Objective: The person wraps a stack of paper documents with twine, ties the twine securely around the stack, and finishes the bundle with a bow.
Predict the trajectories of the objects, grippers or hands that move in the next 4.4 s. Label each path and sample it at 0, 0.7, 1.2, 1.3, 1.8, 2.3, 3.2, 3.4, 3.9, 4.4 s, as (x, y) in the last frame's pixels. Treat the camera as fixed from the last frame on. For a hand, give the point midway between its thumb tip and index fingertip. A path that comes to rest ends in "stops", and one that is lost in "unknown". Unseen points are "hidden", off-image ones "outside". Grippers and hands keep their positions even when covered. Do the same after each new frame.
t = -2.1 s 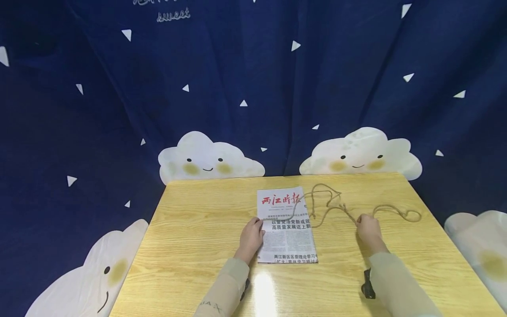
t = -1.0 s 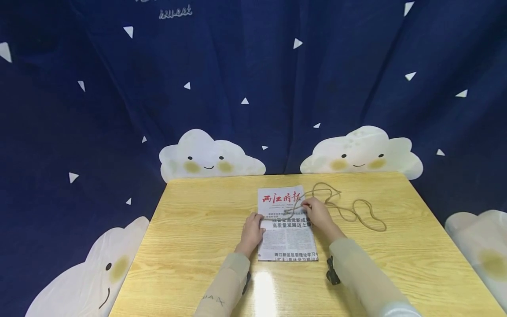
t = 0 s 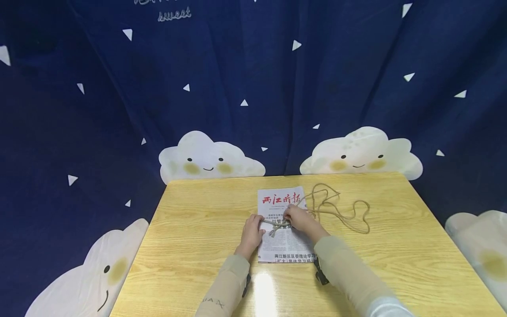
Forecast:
long brown twine: (314, 211) (314, 212) (315, 210) (314, 211) (311, 213) (310, 214) (308, 223) (299, 224) stops
left hand: (267, 224) (266, 224) (270, 224) (275, 226) (276, 234) (274, 236) (251, 235) (241, 236) (259, 227) (262, 228)
right hand: (287, 217) (283, 221) (320, 206) (320, 207) (318, 214) (319, 216) (334, 220) (338, 220) (325, 207) unknown

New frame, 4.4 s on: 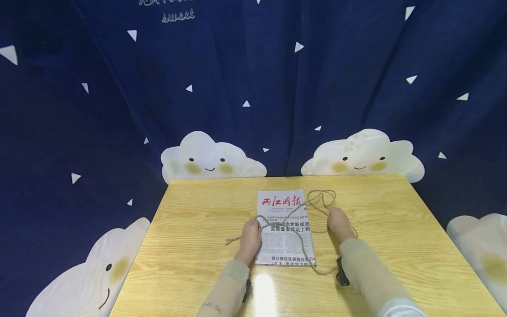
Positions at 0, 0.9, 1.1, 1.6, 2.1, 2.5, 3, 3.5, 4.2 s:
left hand: (263, 228) (247, 228) (253, 226) (261, 221) (254, 221) (240, 220) (229, 226) (252, 228) (251, 225)

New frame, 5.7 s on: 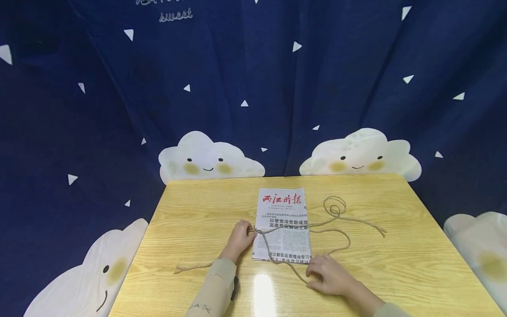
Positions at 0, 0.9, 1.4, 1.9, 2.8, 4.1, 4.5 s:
left hand: (257, 232) (257, 232) (257, 231) (253, 229) (230, 227) (255, 228) (244, 227)
right hand: (309, 279) (302, 248) (313, 224) (317, 224) (327, 222) stops

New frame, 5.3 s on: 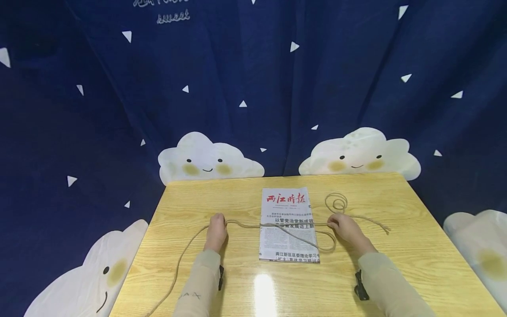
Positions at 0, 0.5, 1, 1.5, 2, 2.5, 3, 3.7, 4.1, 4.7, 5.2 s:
left hand: (228, 224) (248, 224) (260, 229) (246, 222) (228, 220) (230, 219) (254, 227) (275, 240) (281, 254) (274, 247) (262, 231)
right hand: (330, 224) (327, 222) (321, 226) (325, 223) (327, 226) (328, 225) (324, 219) (311, 207) (307, 208) (311, 213) (317, 230)

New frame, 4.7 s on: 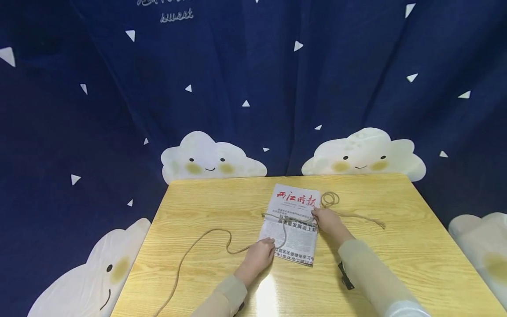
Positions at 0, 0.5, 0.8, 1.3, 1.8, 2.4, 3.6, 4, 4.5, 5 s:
left hand: (276, 247) (264, 231) (259, 225) (259, 222) (257, 229) (252, 232) (253, 227) (252, 227) (248, 226) (253, 223)
right hand: (314, 214) (320, 231) (317, 241) (312, 248) (317, 231) (323, 221) (329, 227) stops

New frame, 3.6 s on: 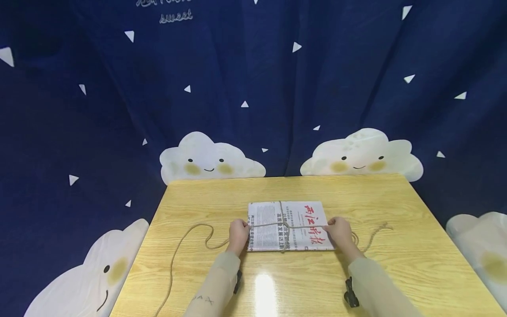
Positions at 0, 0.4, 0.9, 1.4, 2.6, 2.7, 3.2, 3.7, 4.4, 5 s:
stack of folded newspapers: (288, 225) (289, 227) (289, 228) (289, 230) (290, 209) (289, 208) (289, 233) stops
long brown twine: (284, 225) (284, 225) (284, 226) (283, 227) (284, 209) (283, 209) (280, 233) stops
left hand: (251, 228) (251, 227) (247, 226) (252, 223) (247, 204) (246, 204) (250, 223) unknown
right hand: (328, 227) (329, 230) (329, 233) (330, 231) (334, 214) (334, 214) (329, 228) (329, 235) (323, 238) (323, 238)

